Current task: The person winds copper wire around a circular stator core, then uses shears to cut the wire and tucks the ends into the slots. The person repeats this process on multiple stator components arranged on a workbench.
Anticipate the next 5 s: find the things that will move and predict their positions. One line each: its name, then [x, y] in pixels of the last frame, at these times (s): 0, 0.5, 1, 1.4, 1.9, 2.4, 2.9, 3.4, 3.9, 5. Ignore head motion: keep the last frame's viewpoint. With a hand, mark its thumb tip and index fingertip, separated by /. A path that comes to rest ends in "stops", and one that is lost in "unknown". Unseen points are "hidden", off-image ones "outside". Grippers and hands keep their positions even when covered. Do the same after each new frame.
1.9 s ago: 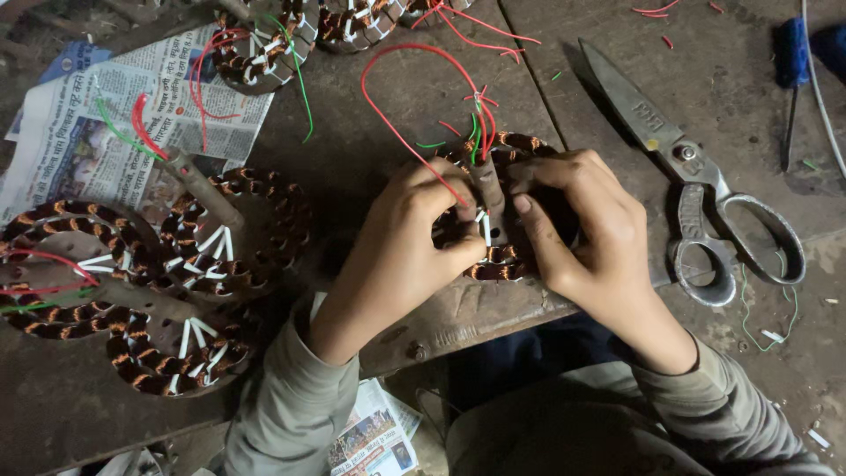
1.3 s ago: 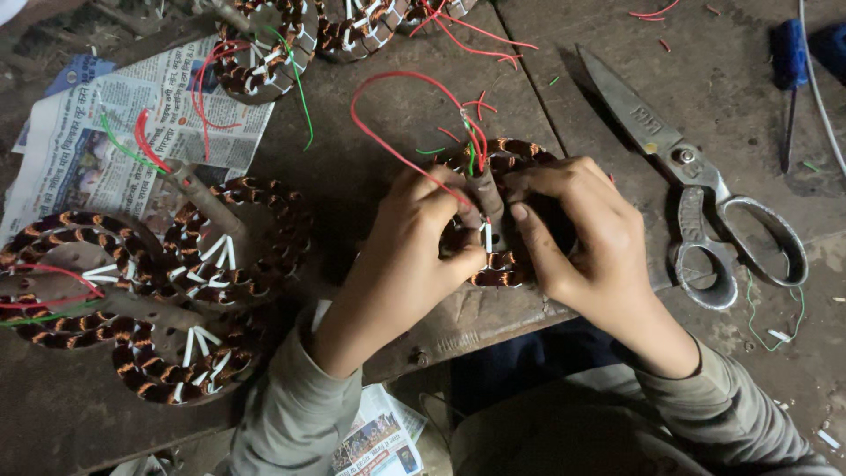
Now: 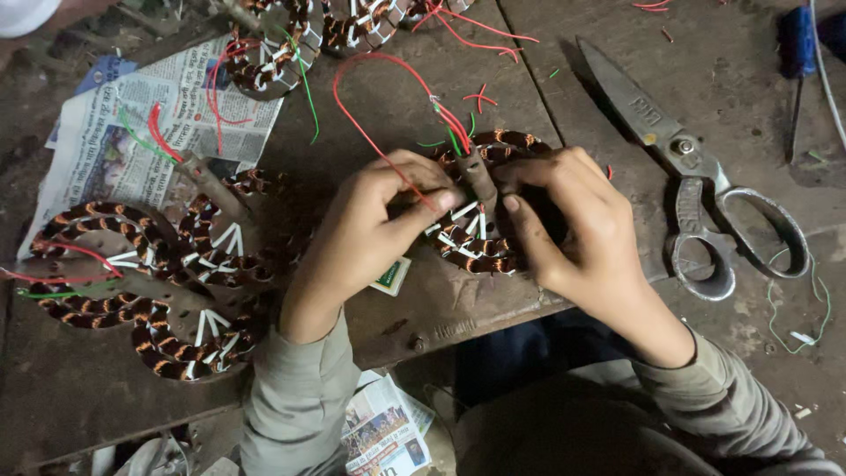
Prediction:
copper-wound stator with shaft and looped red lead: [490, 202] [505, 209] [507, 209] [517, 213] [514, 214] [513, 215] [511, 213] [516, 215] [521, 217] [508, 214]
left hand: [454, 206]/[448, 199] [472, 231]/[461, 223] [494, 226]/[471, 216] [497, 236]/[473, 220] [484, 227]/[478, 207] [494, 229]/[472, 213] [494, 223]/[469, 212] [493, 222]/[475, 215] [500, 221]/[481, 215] [489, 209]/[465, 203]
right hand: [514, 204]/[516, 179] [522, 211]/[523, 187] [526, 212]/[527, 189] [532, 217]/[523, 191] [538, 227]/[525, 198] [533, 228]/[524, 201] [531, 227]/[527, 198] [530, 226]/[527, 194] [527, 223]/[530, 191] [475, 178]/[506, 149]

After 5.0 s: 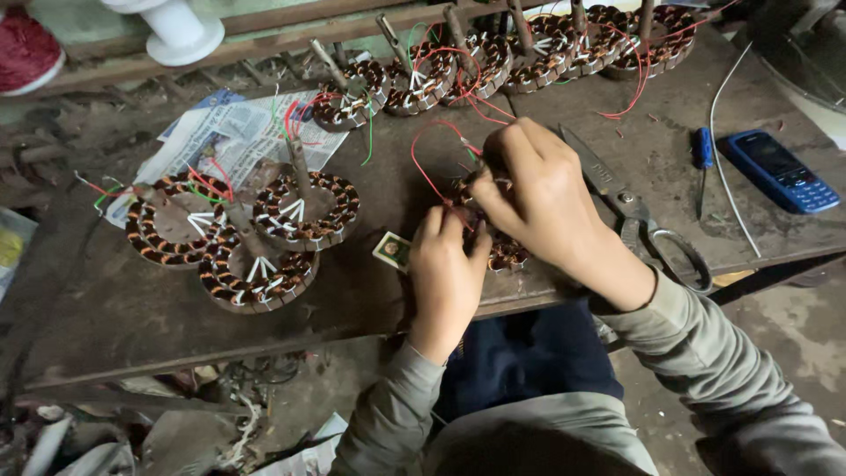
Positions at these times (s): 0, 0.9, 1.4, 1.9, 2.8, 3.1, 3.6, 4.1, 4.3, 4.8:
left hand: [484, 227]/[467, 220] [470, 228]/[464, 208] [472, 219]/[470, 210] [483, 227]/[473, 211] [487, 227]/[472, 215] [490, 229]/[474, 211] [443, 213]/[446, 197] [434, 212]/[440, 204] [455, 220]/[453, 206] [478, 232]/[472, 221]
right hand: [480, 177]/[503, 157] [489, 163]/[499, 144] [486, 177]/[498, 150] [498, 160]/[505, 146] [508, 147]/[524, 137] [507, 148]/[525, 130] [507, 146]/[526, 132] [507, 149]/[528, 136] [506, 153]/[524, 139] [515, 168]/[516, 147]

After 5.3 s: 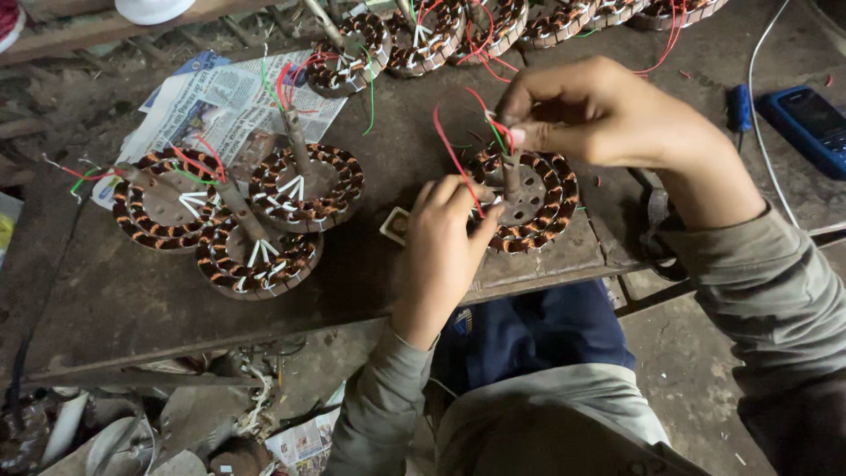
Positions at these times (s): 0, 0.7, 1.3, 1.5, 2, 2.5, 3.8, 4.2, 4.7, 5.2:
left hand: [496, 208]/[484, 196] [482, 192]/[481, 190] [497, 199]/[489, 189] [498, 194]/[492, 188] [501, 213]/[488, 205] [499, 210]/[485, 202] [512, 209]/[503, 198] [516, 210]/[511, 198] [521, 211]/[518, 201] [512, 209]/[507, 202]
right hand: [514, 145]/[510, 132] [514, 116]/[521, 116] [515, 114]/[527, 112] [519, 111]/[530, 112] [517, 122]/[532, 101] [495, 151]/[516, 127] [546, 182]/[546, 137] [557, 195]/[549, 144] [561, 200]/[551, 148] [559, 191]/[569, 118]

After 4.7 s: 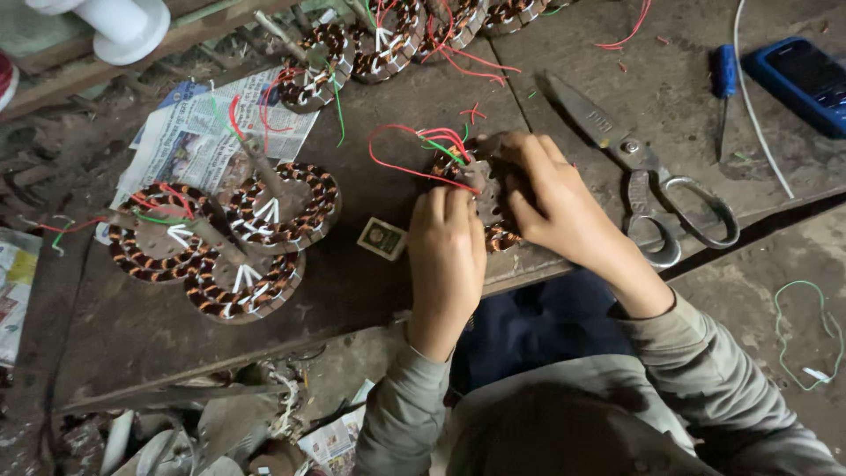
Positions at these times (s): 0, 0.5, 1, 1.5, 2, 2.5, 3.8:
left hand: [473, 205]/[471, 194] [466, 203]/[462, 196] [470, 200]/[464, 187] [428, 195]/[431, 184] [459, 201]/[452, 199] [463, 194]/[454, 182] [473, 221]/[459, 209]
right hand: [516, 188]/[497, 137] [515, 178]/[512, 104] [510, 175]/[502, 111] [506, 179]/[500, 119] [509, 183]/[496, 126] [502, 173]/[498, 124] [502, 179]/[498, 137]

